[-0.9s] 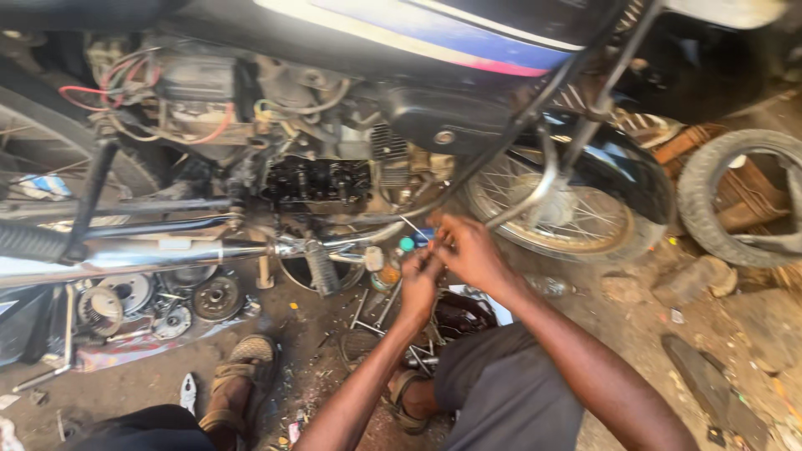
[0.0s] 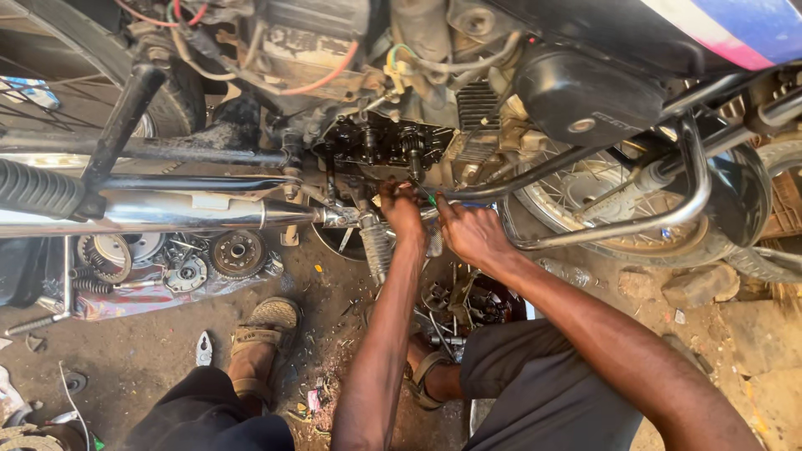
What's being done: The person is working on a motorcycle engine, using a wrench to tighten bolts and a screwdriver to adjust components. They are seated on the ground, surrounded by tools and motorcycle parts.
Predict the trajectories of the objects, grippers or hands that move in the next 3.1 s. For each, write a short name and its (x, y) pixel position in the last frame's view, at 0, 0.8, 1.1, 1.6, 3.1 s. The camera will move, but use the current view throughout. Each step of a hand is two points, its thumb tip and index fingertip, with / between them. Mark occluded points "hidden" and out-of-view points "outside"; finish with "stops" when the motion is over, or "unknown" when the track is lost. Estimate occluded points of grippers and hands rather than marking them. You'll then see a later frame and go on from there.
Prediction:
green-handled screwdriver: (431, 199) (422, 194) (425, 187) (434, 167) (584, 206)
left hand: (405, 174)/(391, 153) (407, 168)/(390, 145) (405, 170)/(390, 148) (398, 155)/(387, 146) (432, 202)/(429, 204)
right hand: (443, 218)/(437, 186) (443, 212)/(427, 180) (442, 201)/(430, 176) (455, 176)/(436, 161) (614, 214)/(612, 204)

